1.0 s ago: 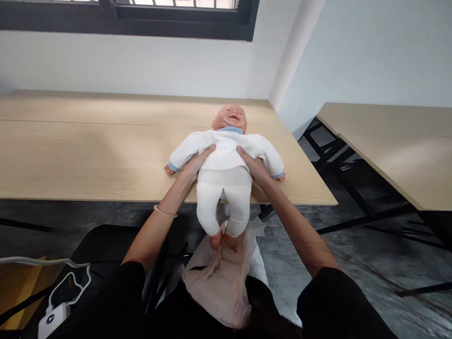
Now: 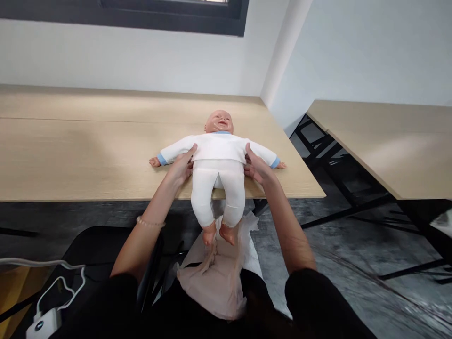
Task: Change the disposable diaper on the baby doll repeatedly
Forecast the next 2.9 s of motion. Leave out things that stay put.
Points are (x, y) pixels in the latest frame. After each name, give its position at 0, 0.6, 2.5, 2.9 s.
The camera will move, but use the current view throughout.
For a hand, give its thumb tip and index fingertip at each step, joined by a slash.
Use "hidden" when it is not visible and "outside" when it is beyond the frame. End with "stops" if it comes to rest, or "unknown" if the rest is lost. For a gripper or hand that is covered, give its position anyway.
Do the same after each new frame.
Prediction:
left hand: (200, 143)/(204, 152) (208, 201)/(200, 173) unknown
right hand: (246, 142)/(234, 152) (233, 202)/(244, 187) (279, 230)/(270, 235) (272, 231)/(283, 229)

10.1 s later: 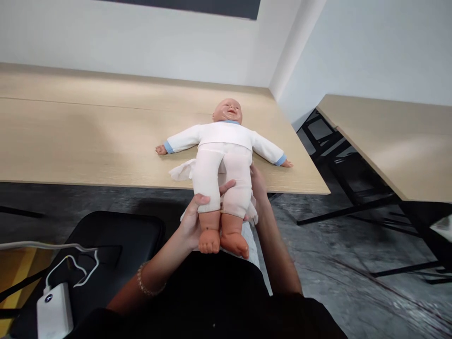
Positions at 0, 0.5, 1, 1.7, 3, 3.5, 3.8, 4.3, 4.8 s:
left hand: (210, 197)/(234, 182) (210, 200)/(230, 197) (215, 205)/(218, 206) (200, 208)/(195, 199) (198, 161)/(193, 156) (194, 156)/(190, 150) (192, 146)/(185, 137) (197, 150)/(194, 146) (187, 152)/(189, 144)

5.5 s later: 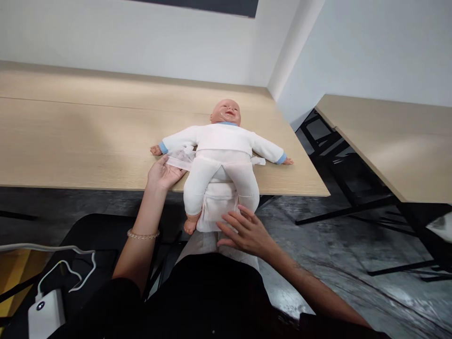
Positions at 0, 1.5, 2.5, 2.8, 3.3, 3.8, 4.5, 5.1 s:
white disposable diaper: (219, 198) (223, 163) stops
left hand: (168, 154)/(179, 147) (177, 153)/(189, 147) (201, 153)/(194, 140) (205, 157)/(196, 140) (210, 157)/(193, 143) (215, 161)/(194, 144) (180, 152)/(158, 151) (251, 173)/(252, 162)
right hand: (219, 237)/(219, 224) (233, 136)/(238, 146) (227, 141)/(230, 145) (224, 141)/(227, 144) (221, 142)/(226, 145) (247, 155)/(245, 147) (262, 160)/(264, 161) (256, 164)/(255, 161)

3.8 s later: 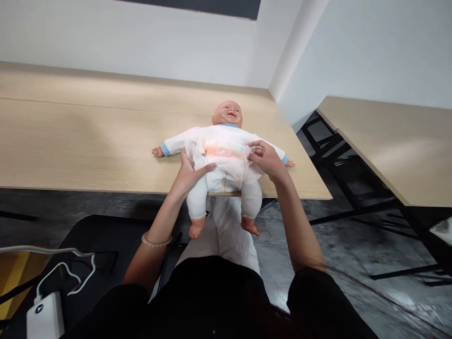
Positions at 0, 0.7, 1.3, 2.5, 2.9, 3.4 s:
left hand: (216, 164)/(195, 146) (181, 155)/(159, 153) (253, 177)/(254, 165) (255, 170)/(255, 162) (255, 169)/(254, 164) (253, 170)/(252, 157)
right hand: (249, 158)/(247, 149) (264, 163)/(266, 164) (258, 167)/(256, 164) (265, 157)/(267, 159) (252, 145)/(253, 146) (243, 150)/(244, 143)

